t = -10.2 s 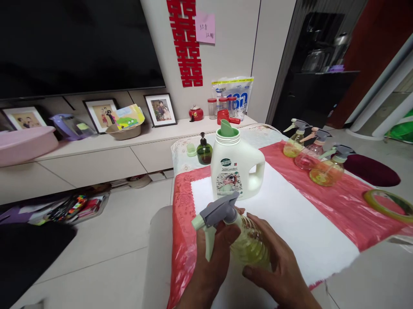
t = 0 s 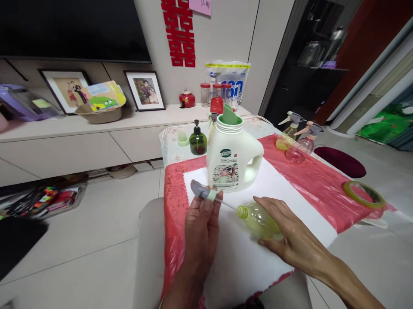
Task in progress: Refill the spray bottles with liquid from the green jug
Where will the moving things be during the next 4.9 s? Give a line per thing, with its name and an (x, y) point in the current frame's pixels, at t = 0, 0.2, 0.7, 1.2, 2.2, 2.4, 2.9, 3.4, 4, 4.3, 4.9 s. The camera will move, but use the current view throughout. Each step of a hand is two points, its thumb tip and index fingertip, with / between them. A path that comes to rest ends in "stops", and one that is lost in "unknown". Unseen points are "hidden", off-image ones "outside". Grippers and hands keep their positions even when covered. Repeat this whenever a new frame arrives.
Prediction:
yellow spray bottle body: (261, 221) (252, 220) (249, 222) (249, 228) (253, 234) (253, 235) (255, 237) (257, 238) (258, 240) (259, 243) (256, 240)
grey spray head with green trigger: (203, 191) (211, 195) (218, 200) (221, 201) (234, 201) (236, 205) (228, 206) (226, 203) (231, 199) (234, 196) (235, 199)
left hand: (211, 195)/(205, 188) (224, 202)/(220, 194) (226, 209)/(225, 198) (232, 212)/(227, 201) (236, 212)/(233, 198) (243, 218)/(235, 200) (235, 216)/(237, 205) (231, 214)/(234, 207) (246, 213)/(244, 205) (244, 206)/(243, 205) (246, 208)/(247, 201)
right hand: (262, 234)/(255, 199) (253, 233)/(249, 197) (247, 234)/(245, 198) (246, 240)/(248, 203) (248, 247)/(251, 207) (248, 247)/(251, 206) (251, 251)/(253, 207) (251, 252)/(254, 207) (257, 259)/(256, 206) (261, 264)/(255, 208) (260, 260)/(252, 207)

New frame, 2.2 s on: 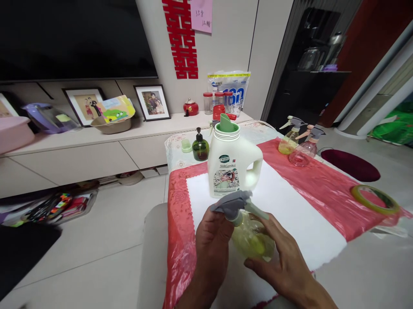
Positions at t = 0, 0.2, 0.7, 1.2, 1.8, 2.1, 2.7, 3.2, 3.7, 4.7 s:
yellow spray bottle body: (252, 239) (253, 240) (254, 242) (256, 243) (257, 245) (257, 248) (255, 245) (251, 234) (248, 231) (248, 228)
grey spray head with green trigger: (232, 205) (234, 209) (227, 211) (225, 207) (230, 203) (233, 200) (233, 203) (251, 205) (256, 209) (266, 211)
left hand: (234, 216)/(231, 202) (241, 222)/(233, 205) (233, 220)/(236, 209) (230, 218)/(234, 211) (244, 217)/(243, 209) (242, 211)/(242, 209) (244, 213)/(246, 206) (259, 226)/(256, 209) (263, 236)/(260, 219) (267, 241)/(254, 213)
right hand: (248, 253)/(250, 211) (248, 252)/(250, 211) (251, 257)/(251, 211) (251, 257)/(253, 212) (256, 264)/(255, 211) (260, 269)/(254, 213) (260, 265)/(252, 211) (266, 234)/(257, 201) (259, 226)/(250, 208) (257, 227)/(256, 208)

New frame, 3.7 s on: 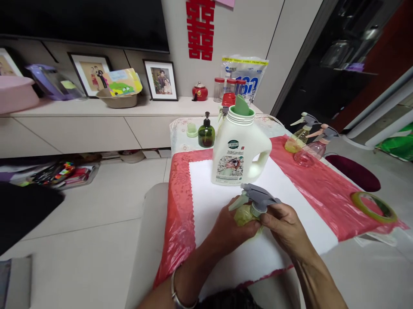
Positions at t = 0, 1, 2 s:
grey spray head with green trigger: (258, 197) (268, 201) (268, 200)
left hand: (261, 224)/(260, 208) (264, 229)/(255, 202) (264, 233)/(248, 198)
right hand: (259, 214)/(253, 196) (257, 215)/(257, 197) (271, 218)/(277, 179)

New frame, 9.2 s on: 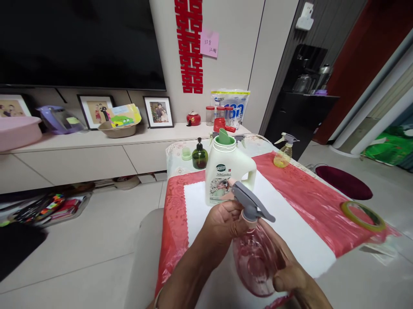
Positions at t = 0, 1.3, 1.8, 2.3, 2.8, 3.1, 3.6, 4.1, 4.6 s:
pink spray bottle body: (255, 259) (264, 139) (252, 133) (248, 132) (243, 127) (236, 121) (257, 127) (275, 236) (259, 238)
grey spray head with pink trigger: (249, 203) (207, 199) (209, 199) (210, 200) (211, 201) (211, 200) (207, 200) (181, 188) (196, 189)
left hand: (260, 222)/(259, 211) (219, 205)/(216, 202) (221, 205)/(219, 202) (220, 206)/(218, 203) (218, 207)/(219, 203) (219, 206)/(219, 203) (217, 205)/(213, 203) (191, 189)/(194, 188) (213, 195)/(208, 189)
right hand: (274, 288)/(247, 213) (263, 155)/(264, 117) (260, 145)/(241, 114) (264, 136)/(235, 114) (260, 119)/(227, 115) (248, 114)/(218, 112) (272, 132)/(250, 104) (285, 254)/(270, 212) (263, 259)/(255, 212)

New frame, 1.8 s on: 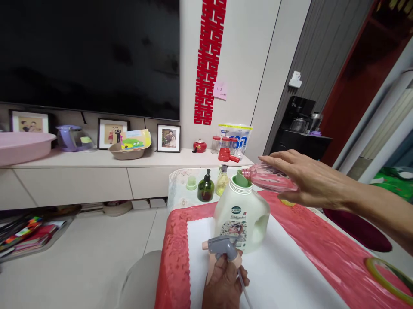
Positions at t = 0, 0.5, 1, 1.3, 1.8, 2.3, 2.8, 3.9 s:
pink spray bottle body: (270, 178) (266, 176) (262, 172) (257, 168) (275, 173) outside outside (266, 306)
grey spray head with pink trigger: (223, 247) (223, 248) (223, 248) (223, 247) (220, 248) (196, 233) (215, 238) (261, 276)
left hand: (238, 257)/(232, 251) (236, 258)/(231, 252) (233, 259)/(231, 251) (234, 258)/(231, 252) (232, 257)/(226, 251) (208, 235)/(209, 233) (236, 249)/(226, 237) (271, 292)/(264, 273)
right hand: (277, 189)/(259, 159) (282, 182)/(254, 159) (278, 166)/(248, 160) (268, 162)/(241, 158) (289, 179)/(269, 153) outside/(295, 272) outside/(280, 273) (290, 308)/(274, 248)

